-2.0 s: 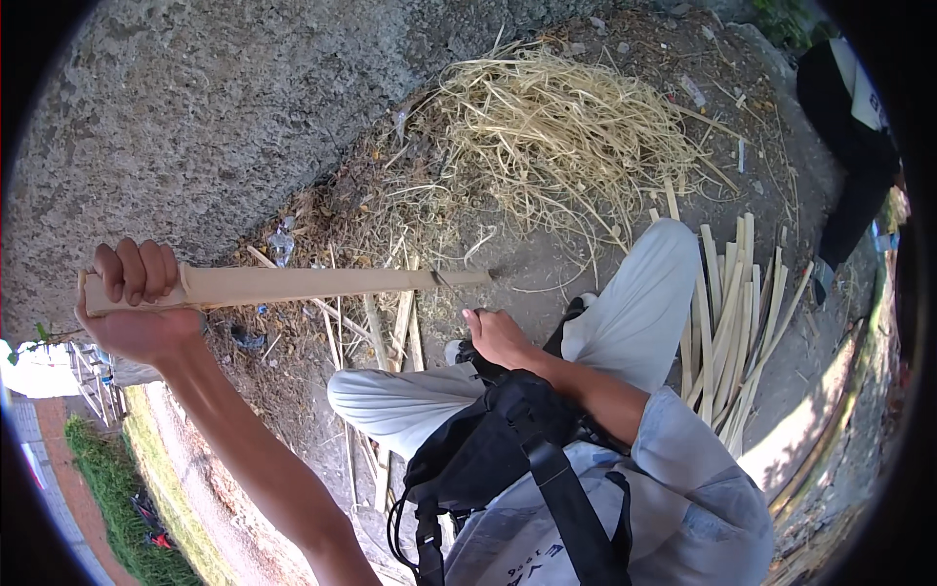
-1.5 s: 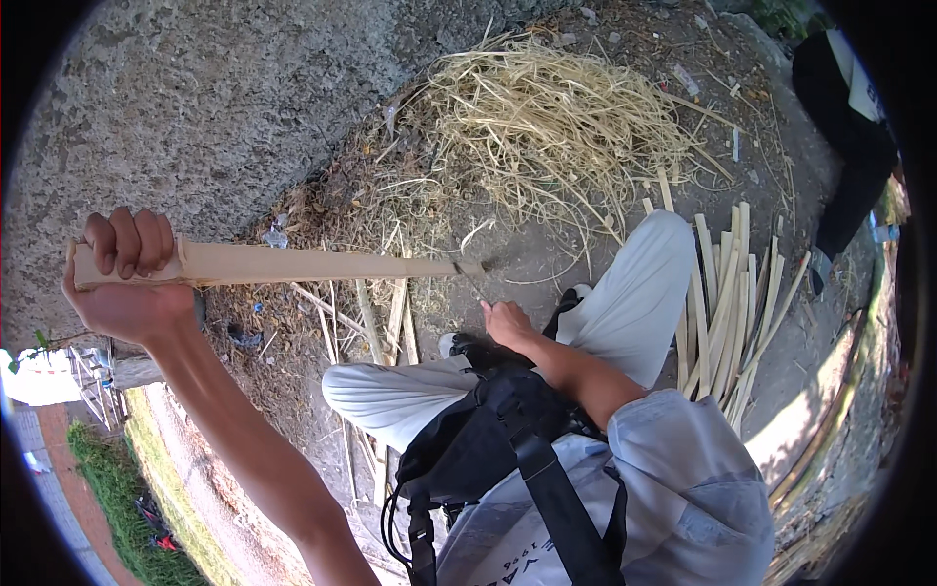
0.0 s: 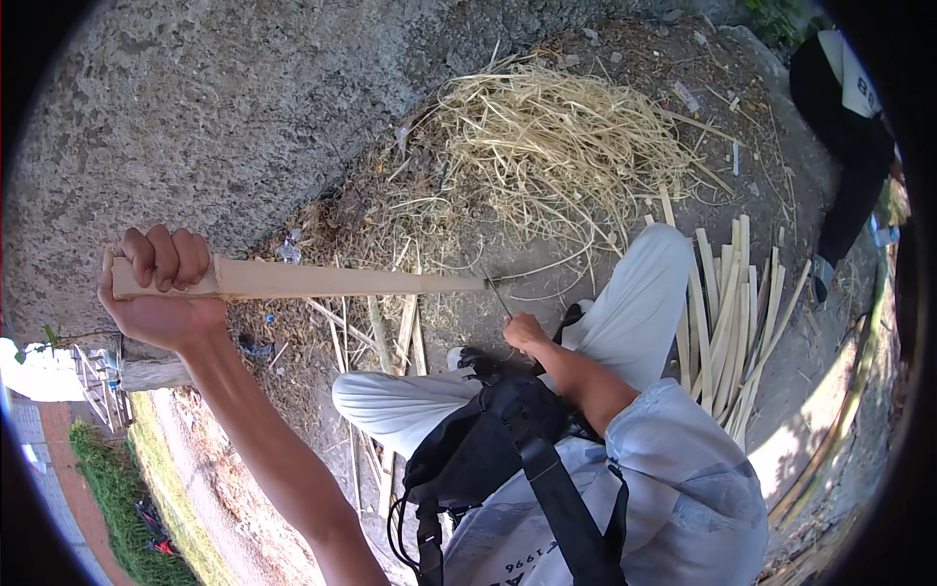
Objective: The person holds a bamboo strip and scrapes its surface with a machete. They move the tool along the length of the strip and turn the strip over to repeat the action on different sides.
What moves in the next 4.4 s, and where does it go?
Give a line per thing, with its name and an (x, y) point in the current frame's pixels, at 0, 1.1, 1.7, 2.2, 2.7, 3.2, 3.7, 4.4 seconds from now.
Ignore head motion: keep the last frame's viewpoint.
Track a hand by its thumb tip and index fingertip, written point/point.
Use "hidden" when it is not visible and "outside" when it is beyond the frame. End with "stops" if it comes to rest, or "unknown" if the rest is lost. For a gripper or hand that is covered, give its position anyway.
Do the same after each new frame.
long bamboo strip: (300, 280) (307, 286) (313, 272) (232, 322) (263, 340) (256, 375) (293, 346) (292, 304)
machete with wooden handle: (498, 297) (505, 295) (501, 286) (504, 287) (504, 268) (542, 244) (518, 261) (525, 264)
left hand: (118, 254)/(141, 277) (113, 239)/(156, 281) (117, 187)/(166, 253) unknown
right hand: (507, 315)/(514, 331) (516, 314)/(521, 330) (518, 306)/(520, 312) (528, 313)/(530, 317) (514, 282)/(527, 291) (547, 260)/(553, 273) (530, 277)/(539, 288) (533, 275)/(546, 289)

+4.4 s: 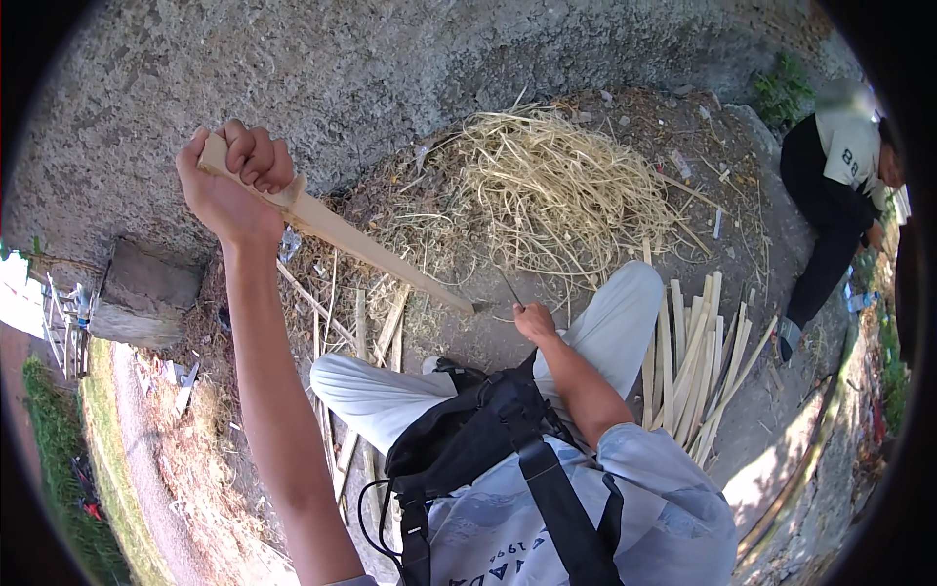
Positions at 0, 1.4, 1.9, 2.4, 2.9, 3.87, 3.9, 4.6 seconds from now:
long bamboo strip: (340, 233) (323, 235) (338, 216) (332, 216) (344, 211) (369, 195) (372, 196) (382, 180)
machete with wooden handle: (511, 289) (408, 257) (380, 208) (412, 241) (456, 279) (396, 178) (398, 172) (407, 144)
left hand: (205, 124)/(229, 163) (167, 153)/(219, 201) (216, 124)/(249, 175) (210, 122)/(241, 173) (233, 99)/(268, 123) (281, 58)/(323, 85) (283, 57)/(326, 83) (307, 36)/(347, 65)
right hand: (516, 299)/(526, 315) (445, 284)/(441, 313) (422, 248)/(414, 281) (446, 257)/(436, 289) (476, 287)/(473, 306) (417, 193)/(419, 237) (415, 190)/(419, 236) (419, 155)/(426, 204)

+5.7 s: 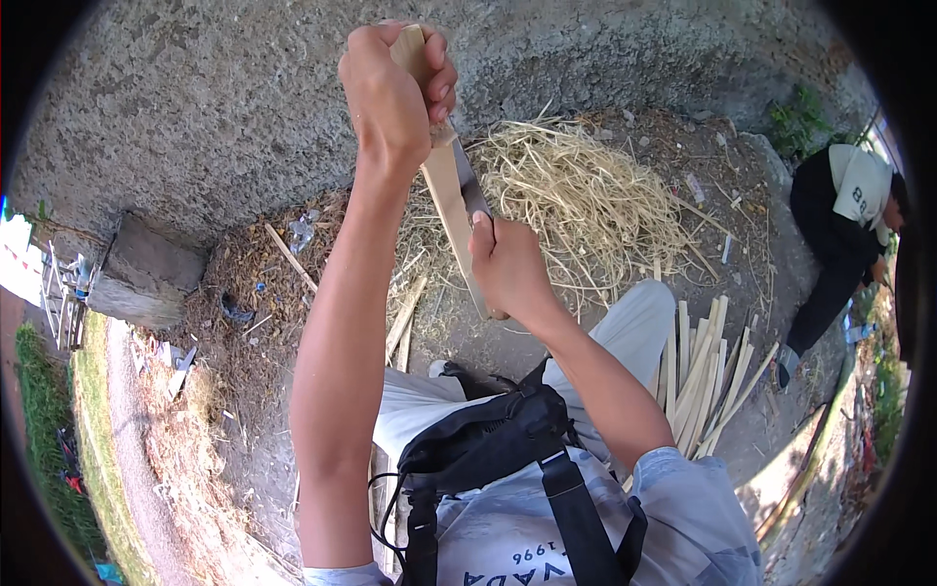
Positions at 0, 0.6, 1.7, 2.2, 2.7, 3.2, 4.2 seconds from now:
long bamboo strip: (442, 179) (423, 186) (410, 191) (410, 179) (391, 173) (395, 186) (382, 187)
machete with wooden handle: (471, 190) (457, 183) (465, 247) (457, 229) (451, 244) (429, 228) (476, 290)
left hand: (385, 21)/(433, 54) (355, 35)/(402, 62) (331, 47)/(376, 70) (330, 35)/(378, 58) (283, 55)/(331, 73) (279, 54)/(311, 66) (260, 66)/(288, 80)
right hand: (478, 202)/(482, 234) (472, 209)/(477, 246) (474, 253)/(485, 275) (468, 257)/(473, 278) (464, 291)/(469, 305) (455, 273)/(460, 292) (479, 310)/(481, 320)

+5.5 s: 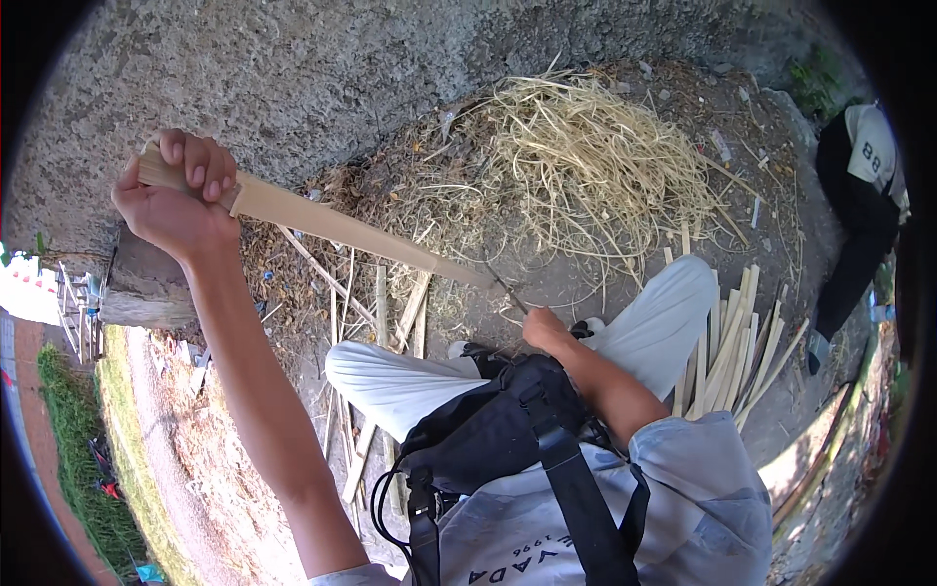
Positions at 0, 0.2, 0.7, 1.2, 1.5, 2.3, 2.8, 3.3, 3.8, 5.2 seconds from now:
long bamboo strip: (315, 220) (314, 253) (254, 326) (298, 362) (296, 375) (361, 264) (448, 261) (485, 206) (597, 133) (625, 117)
machete with wooden handle: (508, 290) (525, 298) (549, 214) (546, 216) (561, 209) (559, 215) (579, 174) (620, 153) (664, 129) (701, 114)
left hand: (139, 154)/(173, 154) (127, 206)/(158, 199) (42, 444)/(54, 442) unknown
right hand: (528, 316)/(530, 316) (540, 316)/(546, 316) (531, 265)/(546, 269) (525, 261)/(535, 263) (544, 256)/(553, 259) (527, 228)/(523, 233) (552, 190)/(546, 187) (562, 169)/(586, 175) (596, 131)/(627, 143) (615, 129)/(649, 147)

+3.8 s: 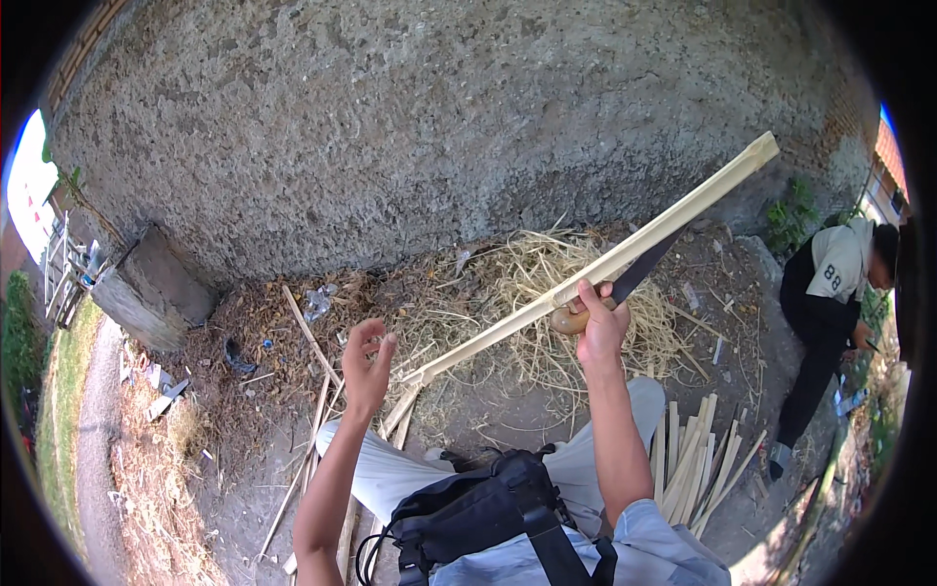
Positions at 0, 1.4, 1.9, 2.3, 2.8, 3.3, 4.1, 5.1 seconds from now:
long bamboo strip: (583, 281) (604, 270) (623, 276) (681, 264) (569, 193) (519, 234) (436, 275) (462, 268)
machete with wooden handle: (630, 278) (655, 266) (673, 279) (724, 266) (615, 240) (540, 269) (510, 304) (510, 312)
left hand: (391, 333)/(382, 321) (493, 323)/(495, 330) (467, 327)/(472, 329) (417, 338)/(410, 341) (449, 233)/(440, 237) (463, 194)/(474, 178) (465, 200)/(449, 216) (466, 170)/(450, 207)
right hand: (582, 280)/(603, 289) (595, 279)/(617, 291) (623, 277)/(639, 291) (680, 266)/(690, 286) (568, 294)/(592, 296) (531, 331)/(549, 323) (513, 358)/(521, 355) (533, 341)/(530, 364)

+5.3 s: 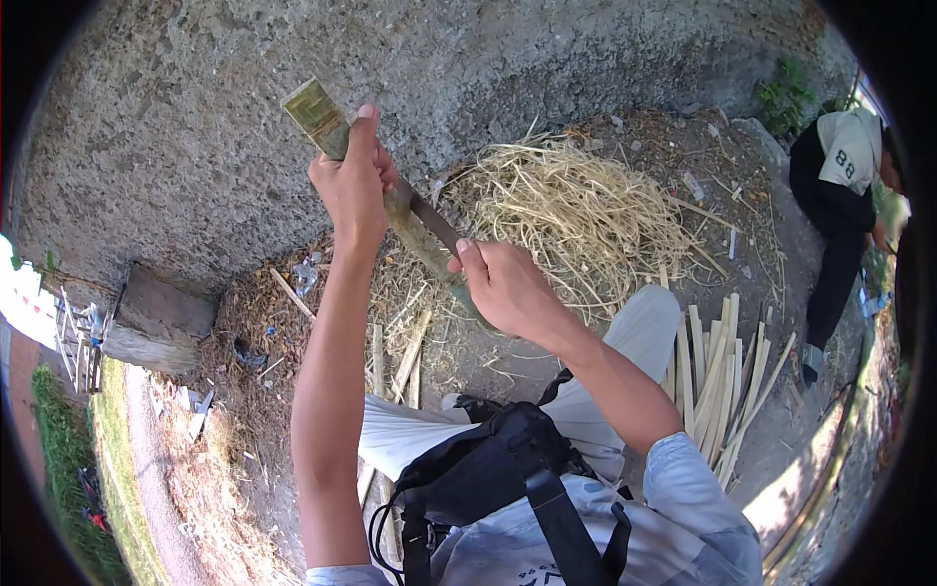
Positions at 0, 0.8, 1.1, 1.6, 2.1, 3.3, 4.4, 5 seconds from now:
long bamboo strip: (395, 212) (386, 222) (399, 226) (367, 214) (370, 231) (396, 240) (396, 238) (384, 245)
machete with wooden handle: (441, 229) (463, 280) (460, 283) (442, 262) (456, 291) (448, 292) (439, 270) (424, 266)
left hand: (370, 105)/(372, 143) (361, 123)/(353, 167) (362, 111)/(364, 153) (340, 144)/(350, 181) (330, 163)/(341, 191) (354, 181)/(344, 208) (349, 165)/(363, 204) (331, 176)/(342, 207)
right hand: (461, 241)/(469, 273) (483, 293)/(483, 317) (478, 303)/(484, 316) (465, 298)/(471, 315) (485, 317)/(492, 334) (465, 316)/(474, 329) (465, 308)/(472, 318) (464, 319)/(473, 329)

